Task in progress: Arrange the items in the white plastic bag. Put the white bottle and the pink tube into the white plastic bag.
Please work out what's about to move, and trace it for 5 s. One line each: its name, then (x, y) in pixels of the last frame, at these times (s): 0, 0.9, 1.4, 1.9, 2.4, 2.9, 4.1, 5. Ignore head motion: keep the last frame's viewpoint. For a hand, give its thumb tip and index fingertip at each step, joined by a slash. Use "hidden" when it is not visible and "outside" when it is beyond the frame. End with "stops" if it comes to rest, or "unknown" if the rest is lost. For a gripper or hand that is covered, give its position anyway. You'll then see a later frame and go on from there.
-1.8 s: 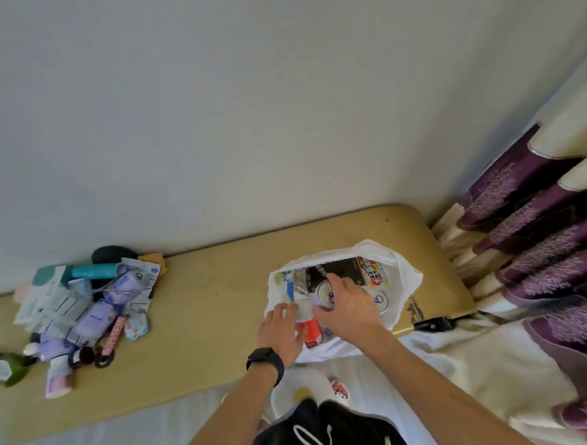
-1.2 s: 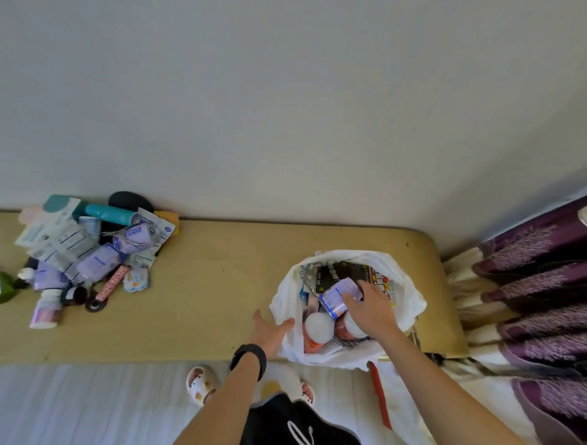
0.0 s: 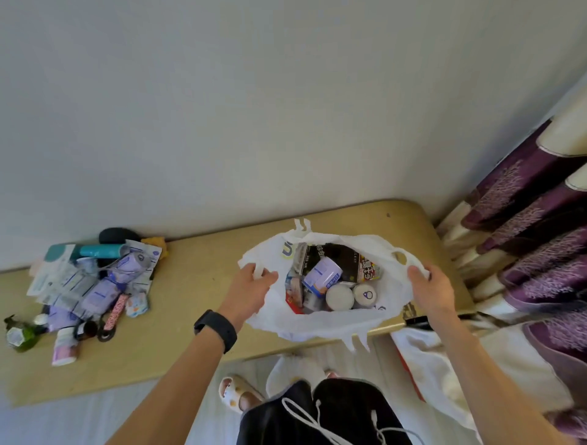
white plastic bag: (330, 284) (312, 233) (320, 251) (337, 254) (312, 270) (338, 257) stops
white bottle with pink label: (65, 347) (65, 347) (65, 347) (65, 347) (65, 347) (65, 347) (65, 347) (56, 364)
pink patterned tube: (116, 312) (116, 312) (116, 312) (116, 312) (116, 312) (116, 312) (116, 312) (136, 319)
left hand: (276, 273)/(266, 280) (220, 191)/(189, 196) (256, 237)/(271, 201) (303, 248)/(319, 236) (253, 291)/(260, 249) (239, 298)/(250, 282) (35, 406)/(36, 381) (50, 374)/(58, 350)
right hand: (414, 266)/(415, 273) (436, 188)/(435, 200) (354, 213)/(360, 190) (370, 251)/(357, 211) (366, 287)/(362, 232) (291, 311)/(292, 288) (93, 391)/(102, 359) (130, 315)/(153, 324)

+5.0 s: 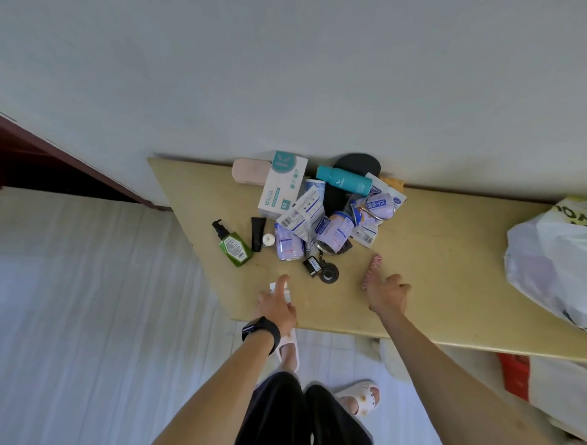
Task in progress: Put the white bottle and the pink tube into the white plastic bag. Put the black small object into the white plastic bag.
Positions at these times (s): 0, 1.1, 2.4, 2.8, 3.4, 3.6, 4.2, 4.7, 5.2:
white bottle with pink label: (280, 292) outside outside stops
pink patterned tube: (371, 272) outside outside outside stops
black round keychain: (328, 273) (328, 273) (328, 273) (328, 273) (328, 273) (326, 276) (423, 327) outside outside
small dark jar: (312, 266) (312, 266) (312, 266) (312, 266) (312, 266) (312, 266) (324, 288) (450, 314) outside
left hand: (290, 306)/(289, 280) outside outside (473, 382)/(461, 350) (305, 343)/(296, 308) (306, 328)/(294, 300) (329, 294)/(329, 282) (471, 322)/(453, 314) outside
right hand: (377, 269)/(387, 282) outside outside outside (341, 297)/(335, 270) (327, 287)/(326, 266) (428, 319)/(426, 313) outside outside

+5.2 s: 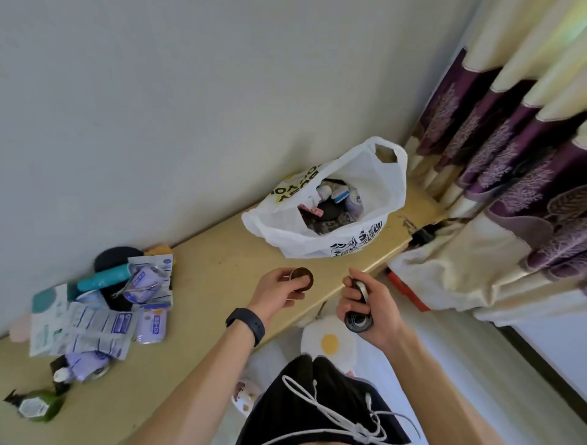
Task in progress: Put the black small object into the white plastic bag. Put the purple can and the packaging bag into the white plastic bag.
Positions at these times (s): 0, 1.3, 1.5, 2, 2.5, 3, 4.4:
purple can: (151, 325) (151, 325) (151, 325) (151, 323) (205, 314) (250, 337) (457, 278)
left hand: (307, 278)/(301, 272) (236, 299)/(234, 277) (194, 376)/(187, 358) (144, 427)/(132, 398) (111, 356)/(106, 338) (125, 286)/(123, 290) (367, 209)/(362, 218)
right hand: (348, 271)/(349, 285) (296, 283)/(288, 273) (244, 337)/(235, 328) (147, 336)/(129, 325) (195, 352)/(185, 336) (228, 348)/(248, 316) (474, 256)/(437, 265)

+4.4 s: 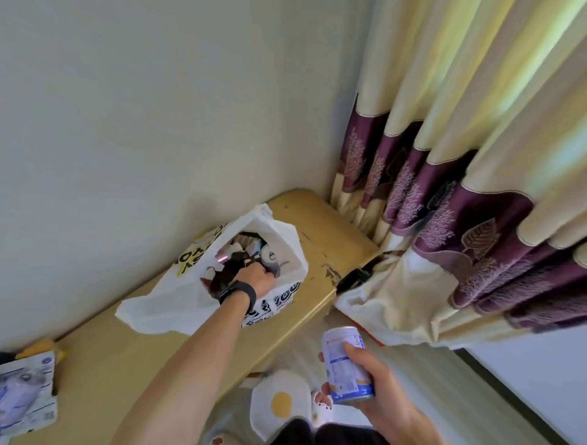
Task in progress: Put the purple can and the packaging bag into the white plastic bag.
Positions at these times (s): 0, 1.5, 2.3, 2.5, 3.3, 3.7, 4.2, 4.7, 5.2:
purple can: (347, 364) (206, 337) stops
purple can: (16, 399) (16, 399) (16, 399) (16, 399) (27, 418) outside (116, 413) (241, 390) (294, 352)
white and green printed pouch: outside outside outside outside outside outside (104, 399) (203, 357) (211, 301)
left hand: (268, 275)/(265, 286) (143, 370)/(152, 350) outside outside outside outside (66, 442)/outside (165, 380)/(167, 368) (187, 307)/(190, 308)
right hand: (337, 357)/(323, 352) (217, 308)/(213, 288) outside outside/(17, 429) outside/(32, 404) outside (84, 415)/(97, 396) (227, 389)/(217, 368) (287, 343)/(268, 331)

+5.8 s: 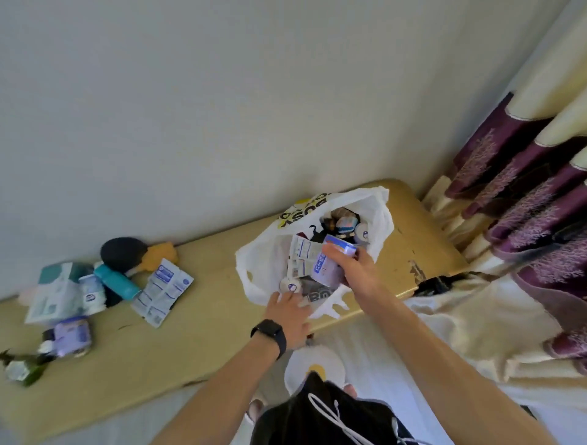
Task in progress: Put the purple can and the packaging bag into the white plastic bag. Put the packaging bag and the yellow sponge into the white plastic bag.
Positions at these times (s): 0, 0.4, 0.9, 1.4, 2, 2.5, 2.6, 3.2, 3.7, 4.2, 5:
purple can: (332, 261) (310, 280) (317, 284) stops
white and blue printed pouch: (162, 292) (162, 292) (162, 292) (162, 292) (163, 291) (170, 319) (161, 333) (103, 384) (141, 350) (236, 281) (334, 247)
yellow sponge: (159, 256) (159, 256) (159, 256) (159, 256) (159, 256) (159, 256) (159, 256) (155, 263) (204, 288) (312, 302) (357, 297)
left hand: (308, 323)/(307, 308) (287, 316)/(293, 312) (264, 306)/(267, 306) (204, 333)/(196, 304) (137, 405)/(119, 377) (126, 341)/(105, 323) (135, 336)/(129, 317) (82, 388)/(83, 387) (125, 352)/(125, 351) (226, 281)/(225, 275) (277, 270)/(266, 235)
right hand: (324, 249)/(332, 249) (300, 297)/(318, 273) (320, 299)/(319, 264) (255, 311)/(247, 290) (156, 300)/(179, 268) (173, 308)/(167, 307) (162, 314)/(153, 316) (144, 280)/(158, 248) (186, 297)/(205, 284) (294, 290)/(303, 284) (355, 280)/(360, 291)

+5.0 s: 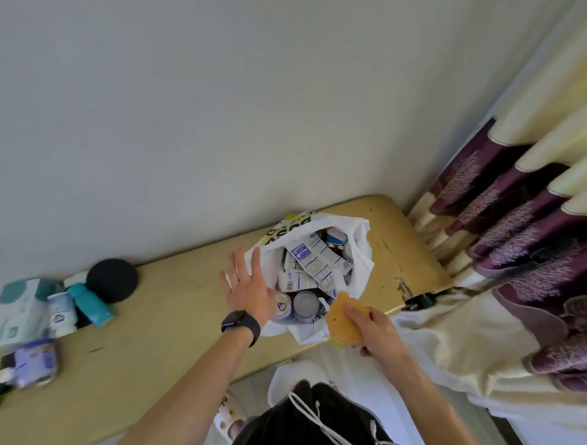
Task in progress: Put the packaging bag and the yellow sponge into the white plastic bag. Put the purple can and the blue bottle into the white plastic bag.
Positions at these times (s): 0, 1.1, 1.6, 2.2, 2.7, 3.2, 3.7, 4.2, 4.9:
yellow sponge: (347, 320) (293, 273) stops
teal blue bottle: (90, 304) (90, 304) (90, 304) (88, 303) (144, 354) (176, 372) (367, 380) (430, 381) (277, 297)
purple can: (35, 363) (35, 363) (35, 363) (35, 363) (33, 367) (123, 385) (300, 293) (358, 260) (351, 267)
left hand: (265, 291)/(254, 254) (233, 309)/(224, 296) (127, 428)/(110, 409) (62, 405)/(38, 407) (41, 366)/(32, 380) (135, 396)/(123, 395) (305, 299)/(281, 295) (343, 263)/(339, 252) (217, 244)/(227, 266)
right hand: (347, 305)/(351, 315) (290, 325)/(282, 303) (158, 374)/(153, 361) (81, 329)/(104, 315) (139, 369)/(161, 347) (159, 368)/(169, 362) (352, 366)/(353, 366) (417, 359)/(420, 358) (267, 291)/(268, 295)

